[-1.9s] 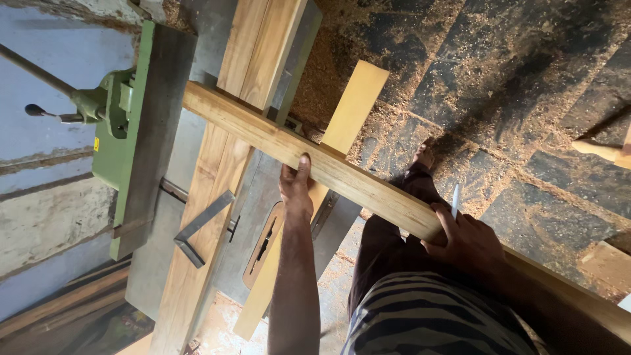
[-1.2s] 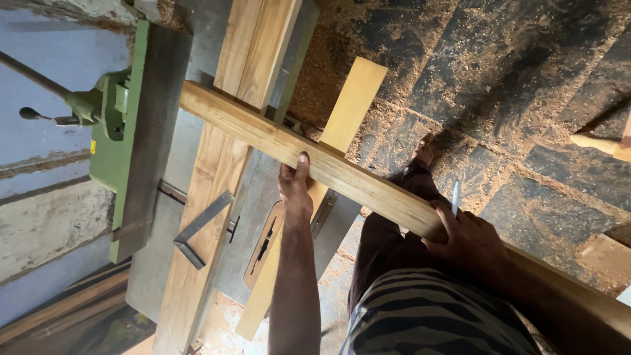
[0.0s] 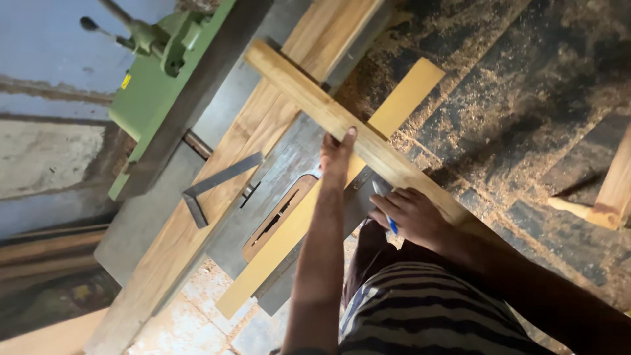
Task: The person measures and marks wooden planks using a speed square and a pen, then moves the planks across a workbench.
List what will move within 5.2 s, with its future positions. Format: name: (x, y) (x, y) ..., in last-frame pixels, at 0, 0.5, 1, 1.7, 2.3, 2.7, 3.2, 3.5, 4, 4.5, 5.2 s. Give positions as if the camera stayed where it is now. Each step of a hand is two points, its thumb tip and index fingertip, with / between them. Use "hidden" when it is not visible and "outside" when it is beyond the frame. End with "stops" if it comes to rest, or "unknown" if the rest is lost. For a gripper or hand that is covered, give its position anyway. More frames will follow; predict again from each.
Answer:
long narrow wooden plank: (419, 187) (420, 174) (437, 178) (381, 214) (323, 175) (358, 176) (388, 165) (382, 172) (374, 173) stops
metal try square: (209, 182) (209, 182) (209, 182) (209, 182) (209, 182) (222, 196) (239, 201) (286, 193) (346, 206) (349, 209) (352, 208)
white and blue pen: (385, 209) (372, 182) (469, 181) (424, 174) (325, 138) (343, 163) (449, 70) (442, 83) (410, 168) (374, 182) (366, 191)
left hand: (354, 129)/(347, 129) (357, 124)/(347, 127) (367, 118)/(354, 119) (284, 244)/(288, 242) (255, 251)/(267, 251) (233, 210)/(210, 220) (231, 224)/(219, 226) (272, 210)/(251, 205) (330, 199)/(319, 189) (333, 201)/(321, 189) (337, 201)/(322, 190)
right hand: (373, 217)/(375, 197) (368, 179)/(373, 175) (443, 200)/(459, 171) (426, 214)/(414, 176) (356, 167)/(323, 149) (372, 192)/(338, 173) (471, 107)/(438, 77) (447, 127)/(423, 90) (401, 171)/(399, 162) (367, 187)/(365, 178) (358, 193)/(355, 183)

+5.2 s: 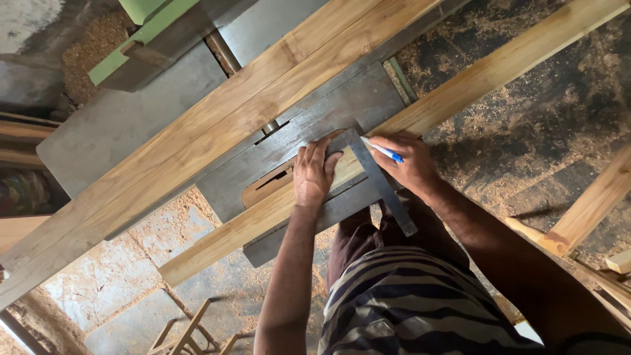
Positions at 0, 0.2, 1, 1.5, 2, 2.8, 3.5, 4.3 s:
long narrow wooden plank: (393, 131) (393, 131) (393, 131) (393, 131) (357, 148) (389, 126) stops
metal try square: (368, 164) (368, 163) (371, 160) (359, 160) (273, 219) (239, 236) (270, 220) (280, 224)
white and blue pen: (383, 150) (385, 156) (403, 168) (401, 195) (314, 169) (316, 168) (207, 228) (242, 259)
left hand: (341, 154)/(327, 138) (341, 154)/(328, 138) (344, 154)/(330, 139) (327, 149)/(320, 143) (257, 176)/(258, 172) (244, 198)/(240, 199) (264, 188)/(248, 178) (270, 189)/(255, 180)
right hand: (372, 150)/(372, 139) (374, 155)/(372, 144) (391, 167)/(391, 162) (381, 208)/(386, 184) (321, 198)/(301, 168) (318, 183)/(304, 168) (204, 238)/(207, 230) (224, 246)/(217, 237)

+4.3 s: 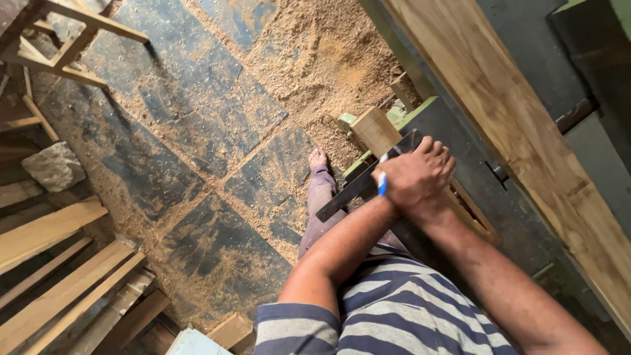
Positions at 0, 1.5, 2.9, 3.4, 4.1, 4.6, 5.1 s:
long narrow wooden plank: (478, 261) (502, 259) (498, 261) stops
metal try square: (370, 176) hidden (394, 162) (378, 166) (379, 170) (376, 176) (383, 159)
white and blue pen: (383, 177) (555, 278) (534, 191) (438, 141) (430, 140) (398, 175) (521, 262)
left hand: (437, 179)/(445, 160) (452, 206)/(457, 166) (476, 175)/(468, 169) (462, 176)/(467, 158) (459, 180)/(466, 162) (471, 178)/(471, 167) (465, 167)/(467, 161)
right hand: (395, 152)/(411, 146) (518, 299)/(544, 276) (526, 190)/(524, 176) (423, 144)/(424, 143) (417, 143)/(420, 140) (394, 172)/(397, 161) (492, 270)/(505, 250)

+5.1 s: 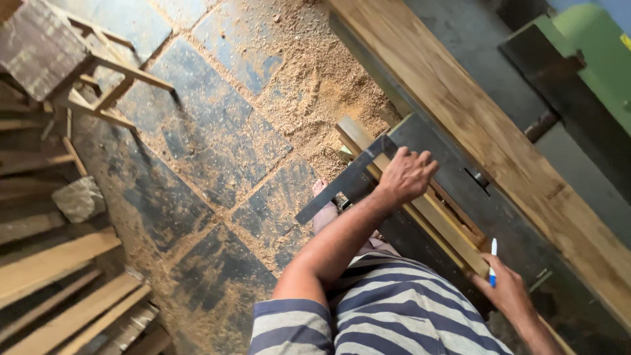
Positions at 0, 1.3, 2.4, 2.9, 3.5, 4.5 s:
long narrow wooden plank: (473, 263) (454, 264) (454, 264) (454, 264) (454, 264) outside
metal try square: (355, 169) (354, 170) (351, 173) (427, 182) outside (519, 339)
white and blue pen: (493, 262) (399, 162) (365, 169) (535, 247) outside outside
left hand: (427, 172)/(429, 167) (423, 177)/(426, 165) (420, 173)/(420, 167) (505, 179)/(496, 170) outside (532, 315)/(523, 288)
right hand: (468, 273)/(478, 252) (385, 159)/(388, 151) (376, 156)/(386, 158) (521, 237)/(523, 228) outside outside

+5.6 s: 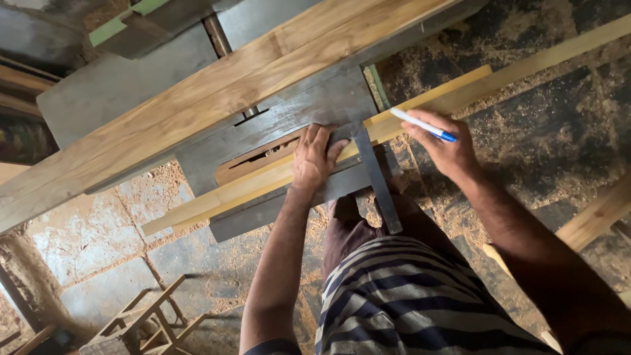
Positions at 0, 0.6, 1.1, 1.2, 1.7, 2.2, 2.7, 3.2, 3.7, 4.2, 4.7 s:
metal try square: (369, 158) (365, 158) (365, 159) (365, 159) (366, 158) (354, 146) (337, 151) (365, 153) (365, 154) (366, 154) (355, 149)
white and blue pen: (424, 125) (396, 126) (391, 126) (391, 126) (380, 127) (428, 102) (434, 119) (424, 128) (391, 137) (379, 131) (426, 117)
left hand: (347, 142)/(333, 127) (343, 139)/(329, 123) (344, 142)/(329, 124) (344, 143)/(329, 123) (346, 142)/(331, 123) (328, 144)/(311, 133) (306, 150)/(288, 140) (341, 136)/(328, 122) (342, 139)/(328, 123) (344, 140)/(330, 123) (328, 151)/(313, 137)
right hand: (411, 128)/(408, 116) (382, 134)/(384, 131) (377, 134)/(379, 132) (377, 135)/(379, 132) (368, 126)/(372, 126) (414, 124)/(412, 98) (420, 133)/(423, 111) (408, 131)/(407, 122) (380, 145)/(381, 143) (369, 130)/(370, 126) (408, 119)/(407, 115)

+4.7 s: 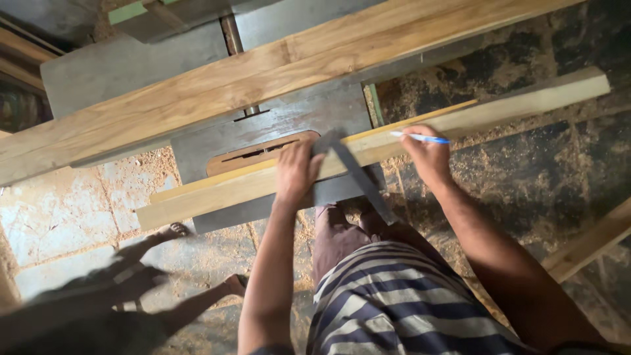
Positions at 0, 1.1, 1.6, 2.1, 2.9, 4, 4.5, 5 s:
long narrow wooden plank: (375, 147) (375, 147) (375, 147) (368, 146) (311, 148) (321, 142) (318, 155) (326, 161)
metal try square: (350, 161) (285, 147) (263, 122) (268, 117) stops
white and blue pen: (421, 137) (430, 163) (405, 164) (425, 126) (477, 84) (553, 82) (491, 106) (546, 119)
left hand: (324, 157)/(311, 142) (251, 169)/(238, 164) (244, 144)/(229, 137) (284, 192)/(279, 169) (226, 187)/(209, 159) (233, 185)/(219, 158) (280, 136)/(263, 111) (278, 163)/(266, 137)
right hand: (404, 137)/(404, 133) (412, 159)/(406, 155) (390, 171)/(391, 156) (421, 123)/(417, 117) (455, 102)/(463, 78) (531, 81)/(541, 67) (480, 99)/(483, 92) (532, 106)/(534, 97)

